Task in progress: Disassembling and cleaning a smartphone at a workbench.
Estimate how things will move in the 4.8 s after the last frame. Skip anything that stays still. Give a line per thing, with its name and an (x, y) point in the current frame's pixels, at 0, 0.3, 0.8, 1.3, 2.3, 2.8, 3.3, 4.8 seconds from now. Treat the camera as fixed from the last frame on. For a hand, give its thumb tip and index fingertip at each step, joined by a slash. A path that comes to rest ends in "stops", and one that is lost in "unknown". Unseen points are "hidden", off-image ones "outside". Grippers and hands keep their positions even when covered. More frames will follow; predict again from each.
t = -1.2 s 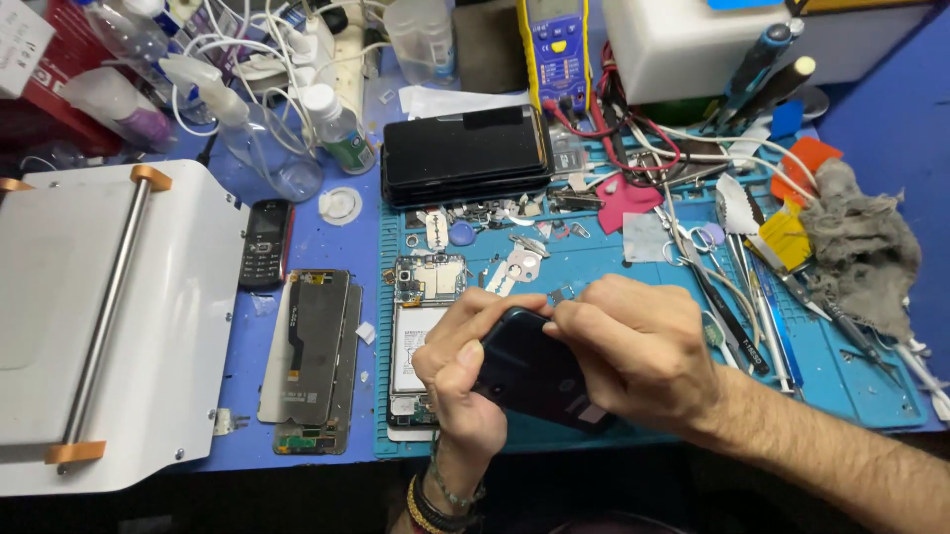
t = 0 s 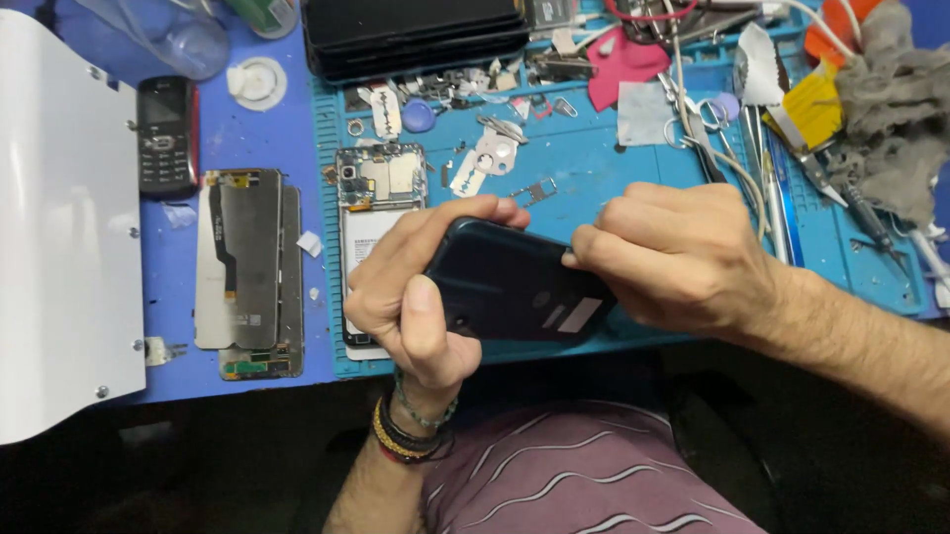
dark blue smartphone: (517, 285) (533, 284) (533, 289) (536, 271) (499, 277) stops
thin metal pry tool with dark handle: hidden hidden hidden hidden (677, 259) (648, 267) (622, 270) (682, 250)
left hand: (442, 286)/(492, 203) (453, 287)/(495, 208) (453, 293)/(501, 222) (447, 278)/(488, 200) (382, 293)/(456, 233) (387, 293)/(467, 238) (386, 298)/(468, 242) (390, 294)/(466, 226)
right hand: (573, 248)/(579, 247) (635, 266)/(623, 260) (660, 278)/(645, 272) (678, 276)/(687, 276) (638, 252)/(625, 247) (621, 256)/(622, 260) (620, 260)/(624, 258) (639, 272)/(623, 247)

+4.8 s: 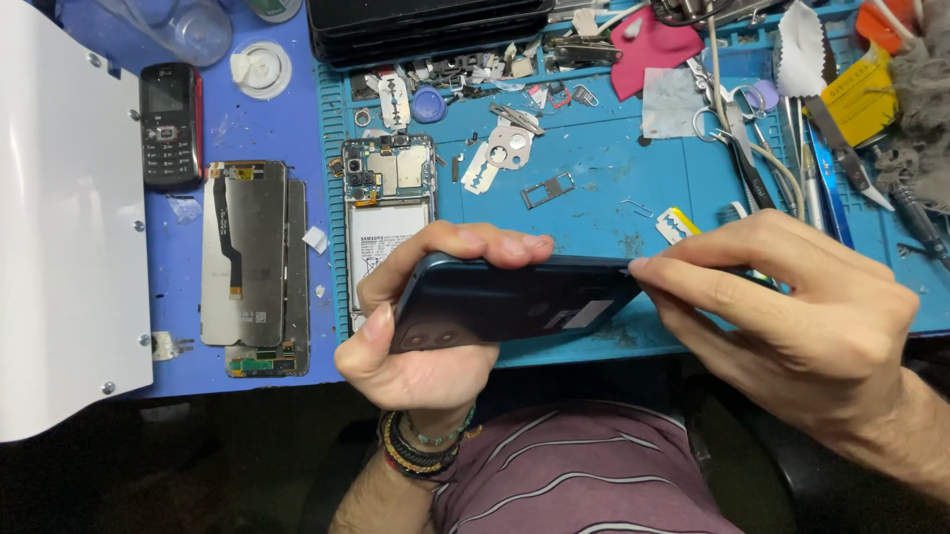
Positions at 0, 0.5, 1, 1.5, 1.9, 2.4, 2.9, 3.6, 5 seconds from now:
thin metal pry tool with dark handle: (712, 271) (728, 263) (732, 264) (733, 263) hidden hidden hidden hidden hidden
right hand: (663, 290)/(648, 265) (659, 280)/(644, 256) (653, 279)/(646, 252) (652, 277)/(646, 250) (655, 276)/(637, 254) (655, 294)/(624, 259) (653, 290)/(645, 263) (650, 288)/(642, 264) (625, 273)/(618, 259)

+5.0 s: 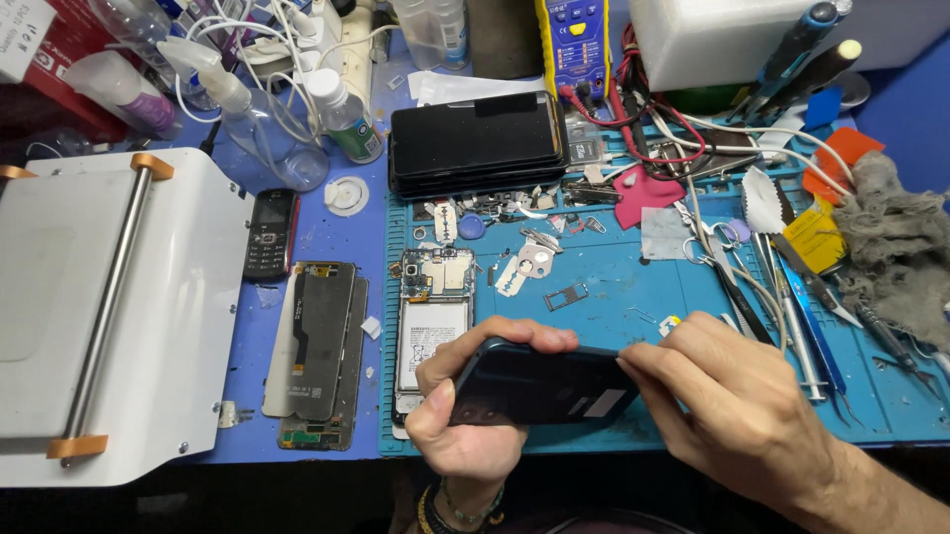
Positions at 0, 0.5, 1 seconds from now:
left hand: (451, 389)/(529, 329) (448, 390)/(527, 328) (468, 405)/(550, 323)
right hand: (631, 369)/(625, 355) (602, 363)/(596, 353) (569, 353)/(564, 352)

